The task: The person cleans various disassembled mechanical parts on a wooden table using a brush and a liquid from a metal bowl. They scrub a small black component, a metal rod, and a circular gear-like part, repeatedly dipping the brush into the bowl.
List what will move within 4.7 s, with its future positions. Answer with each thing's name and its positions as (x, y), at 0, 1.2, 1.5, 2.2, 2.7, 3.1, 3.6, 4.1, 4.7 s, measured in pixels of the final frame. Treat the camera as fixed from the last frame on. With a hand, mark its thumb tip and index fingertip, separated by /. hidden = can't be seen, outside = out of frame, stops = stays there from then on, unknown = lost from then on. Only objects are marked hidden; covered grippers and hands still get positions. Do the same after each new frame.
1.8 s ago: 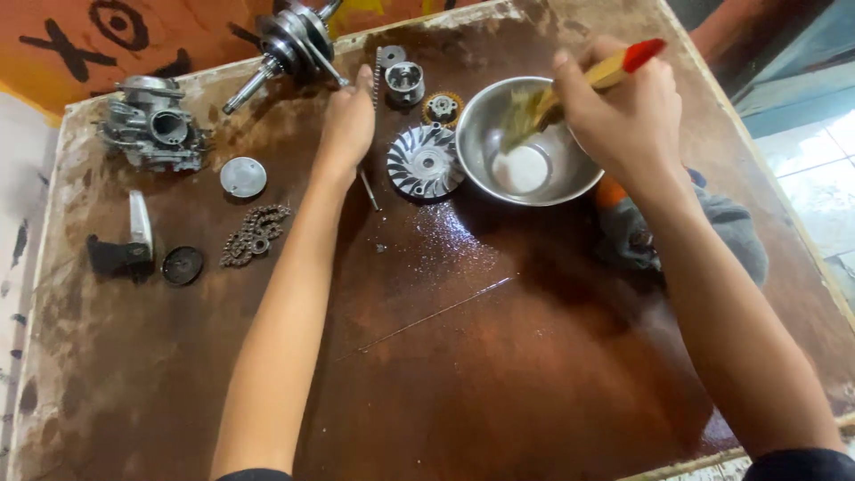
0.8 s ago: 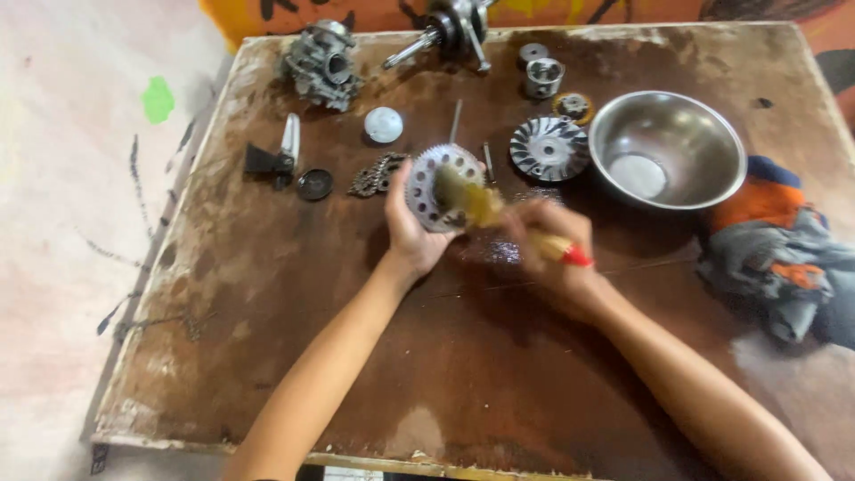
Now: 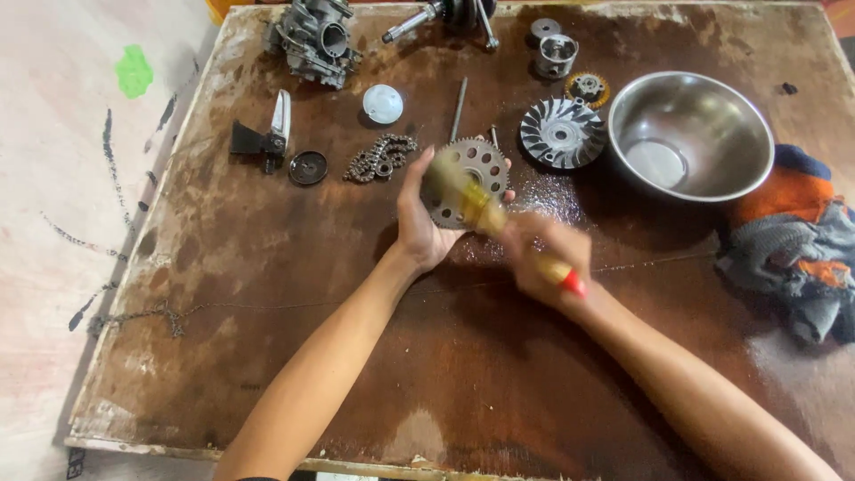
large perforated metal gear: (465, 183) (440, 177) (443, 182) (455, 187) (450, 183) (453, 184) (446, 180) (423, 174) (444, 186)
wooden paintbrush with red tip: (505, 227) (503, 233) (484, 250) (511, 205) (520, 207) (497, 229) (502, 226) (504, 225) (503, 243)
left hand: (420, 149)/(482, 146) (388, 150)/(451, 134) (397, 151)/(461, 141) (412, 153)/(469, 141) (409, 153)/(464, 145) (406, 151)/(466, 147) (398, 151)/(458, 135) (372, 156)/(423, 124) (393, 153)/(451, 132)
right hand: (494, 242)/(507, 244) (514, 214)/(521, 215) (483, 251)/(490, 246) (512, 212)/(511, 200) (512, 223)/(498, 201) (512, 221)/(510, 186) (515, 211)/(513, 177) (517, 213)/(512, 184) (498, 239)/(490, 217)

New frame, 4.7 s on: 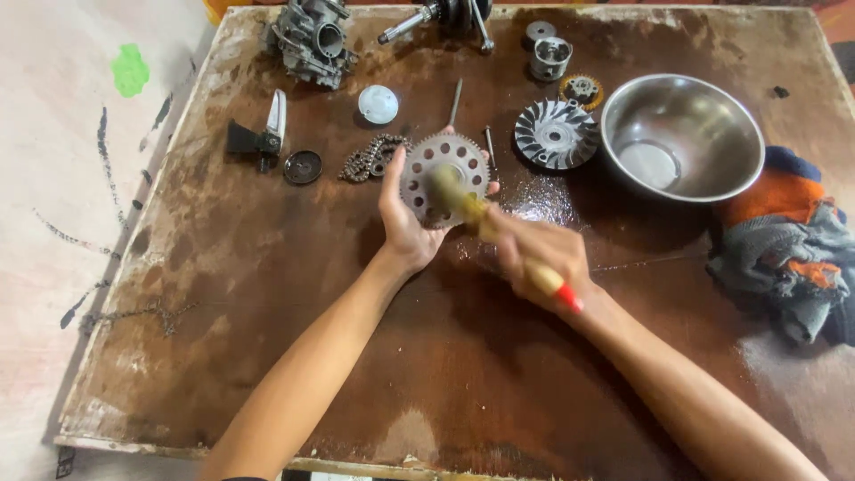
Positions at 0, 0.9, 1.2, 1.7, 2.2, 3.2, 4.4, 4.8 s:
wooden paintbrush with red tip: (502, 238) (511, 222) (490, 240) (511, 205) (513, 206) (522, 198) (487, 227) (474, 255)
left hand: (394, 146)/(453, 127) (412, 147)/(465, 129) (407, 148)/(458, 130) (414, 153)/(463, 144) (394, 148)/(449, 129) (388, 147)/(434, 118) (400, 148)/(454, 130) (406, 149)/(455, 128)
right hand: (497, 234)/(490, 212) (519, 209)/(521, 176) (504, 238)/(501, 235) (510, 204)/(516, 171) (515, 202)/(515, 170) (511, 213)/(505, 183) (483, 241)/(471, 219) (488, 262)/(473, 229)

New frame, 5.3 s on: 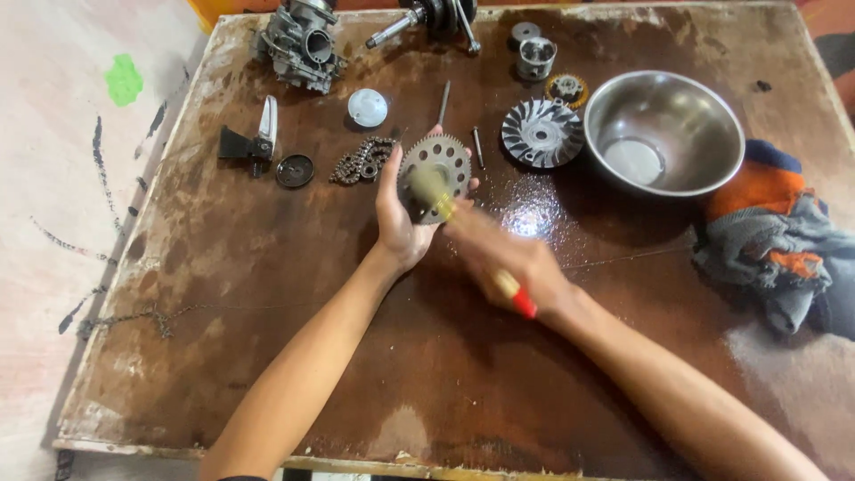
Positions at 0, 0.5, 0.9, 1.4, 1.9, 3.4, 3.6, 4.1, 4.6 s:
large perforated metal gear: (434, 179) (421, 176) (420, 177) (419, 177) (422, 179) (441, 183) (436, 185) (428, 182) (411, 175)
wooden paintbrush with red tip: (470, 239) (475, 234) (480, 237) (476, 253) (469, 253) (483, 234) (469, 261) (481, 248) (482, 245)
left hand: (389, 151)/(440, 130) (366, 153)/(417, 126) (365, 153)/(419, 123) (369, 155)/(415, 119) (376, 157)/(424, 124) (399, 160)/(452, 142) (397, 159)/(447, 134) (386, 158)/(434, 129) (362, 158)/(407, 122)
right hand: (476, 247)/(464, 212) (481, 235)/(460, 215) (472, 261)/(453, 254) (475, 262)/(455, 259) (482, 246)/(462, 237) (467, 261)/(454, 246) (465, 272)/(452, 241) (493, 234)/(477, 223) (498, 236)/(482, 224)

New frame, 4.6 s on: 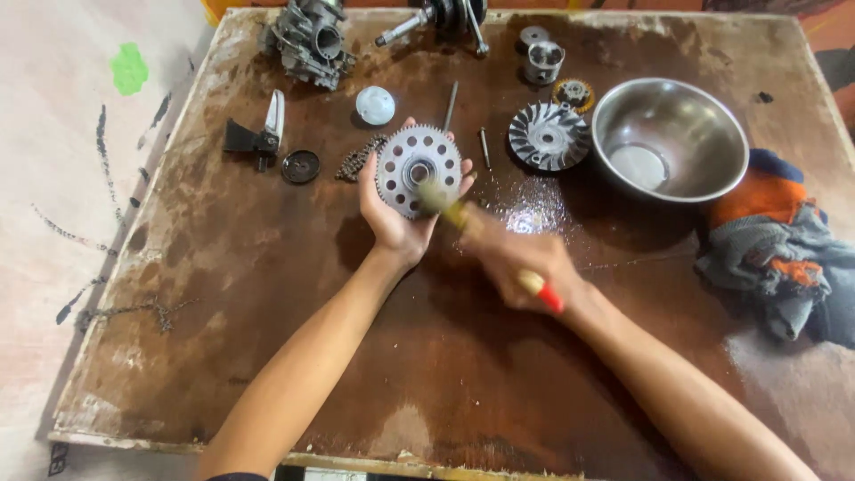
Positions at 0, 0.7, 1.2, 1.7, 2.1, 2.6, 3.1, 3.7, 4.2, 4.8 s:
large perforated metal gear: (418, 172) (438, 177) (435, 177) (435, 179) (422, 175) (441, 165) (436, 173) (449, 193) (444, 189) (451, 186)
wooden paintbrush with red tip: (488, 244) (496, 217) (494, 213) (491, 237) (485, 272) (528, 214) (509, 236) (483, 243) (530, 211) (709, 127)
left hand: (369, 154)/(415, 119) (391, 151)/(442, 124) (391, 149)/(439, 125) (394, 149)/(430, 121) (379, 150)/(418, 130) (396, 148)/(451, 142) (373, 146)/(452, 141) (381, 151)/(459, 132) (380, 151)/(446, 126) (394, 143)/(472, 148)
right hand: (504, 235)/(488, 224) (499, 216)/(490, 201) (485, 233)/(478, 210) (481, 261)/(475, 250) (481, 272)/(476, 256) (529, 217)/(524, 205) (515, 219)/(507, 218) (477, 261)/(457, 251) (517, 216)/(508, 197) (712, 103)/(727, 117)

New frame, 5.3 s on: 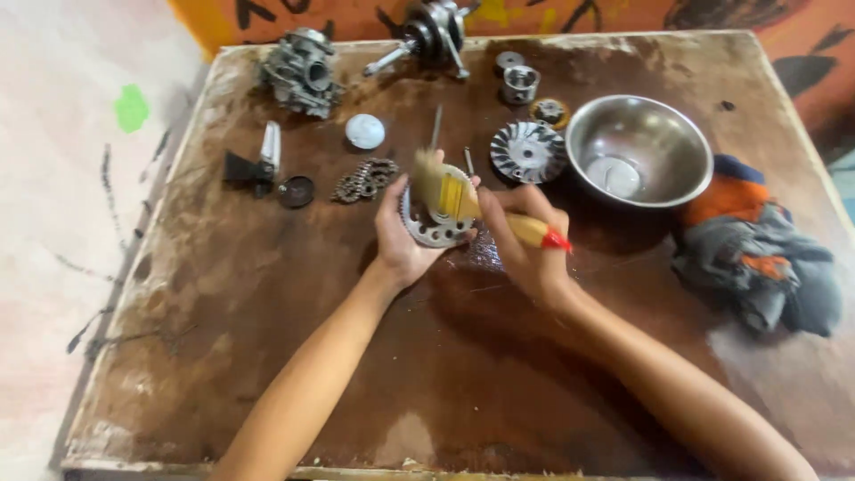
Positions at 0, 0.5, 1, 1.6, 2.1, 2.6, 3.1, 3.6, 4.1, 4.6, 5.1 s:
large perforated metal gear: (440, 206) (433, 204) (409, 194) (429, 205) (436, 210) (435, 209) (426, 210) (411, 198) (415, 203) (428, 209) (429, 207)
wooden paintbrush with red tip: (488, 211) (480, 243) (496, 243) (506, 232) (466, 263) (486, 236) (491, 239) (484, 260) (509, 237) (497, 244) (484, 252)
left hand: (400, 175)/(445, 160) (393, 176)/(426, 147) (360, 176)/(393, 139) (382, 173)/(422, 146) (395, 177)/(438, 153) (397, 177)/(439, 153) (375, 179)/(418, 149) (354, 175)/(396, 140) (360, 175)/(407, 142) (375, 174)/(426, 149) (380, 176)/(425, 147)
right hand: (488, 201)/(493, 211) (485, 235)/(487, 237) (500, 231)/(509, 238) (503, 225)/(508, 228) (464, 268)/(458, 254) (491, 229)/(485, 222) (485, 241)/(480, 235) (478, 256)/(471, 253) (505, 225)/(500, 222) (486, 245)/(484, 240) (478, 258)/(474, 254)

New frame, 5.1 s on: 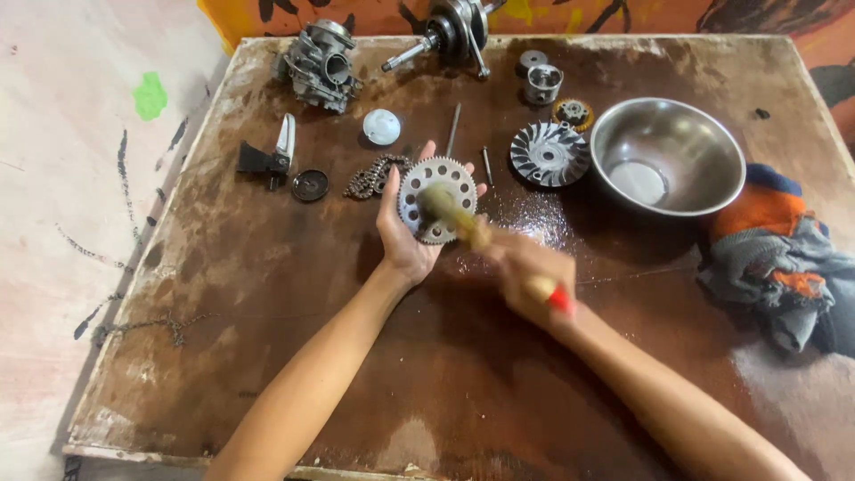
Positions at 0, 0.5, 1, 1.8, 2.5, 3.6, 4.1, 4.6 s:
large perforated metal gear: (437, 200) (440, 199) (443, 198) (437, 193) (422, 187) (438, 202) (441, 195) (442, 193)
wooden paintbrush with red tip: (493, 249) (487, 255) (485, 246) (515, 217) (505, 231) (486, 258) (494, 246) (511, 228)
left hand: (387, 167)/(435, 137) (393, 168)/(434, 138) (403, 168)/(441, 141) (389, 170)/(423, 139) (368, 169)/(407, 137) (390, 171)/(430, 139) stops
right hand: (486, 254)/(483, 250) (473, 265)/(471, 264) (474, 257)/(470, 256) (508, 220)/(502, 213) (495, 233)/(485, 230) (480, 257)/(478, 252) (482, 264)/(482, 258) (506, 229)/(498, 223)

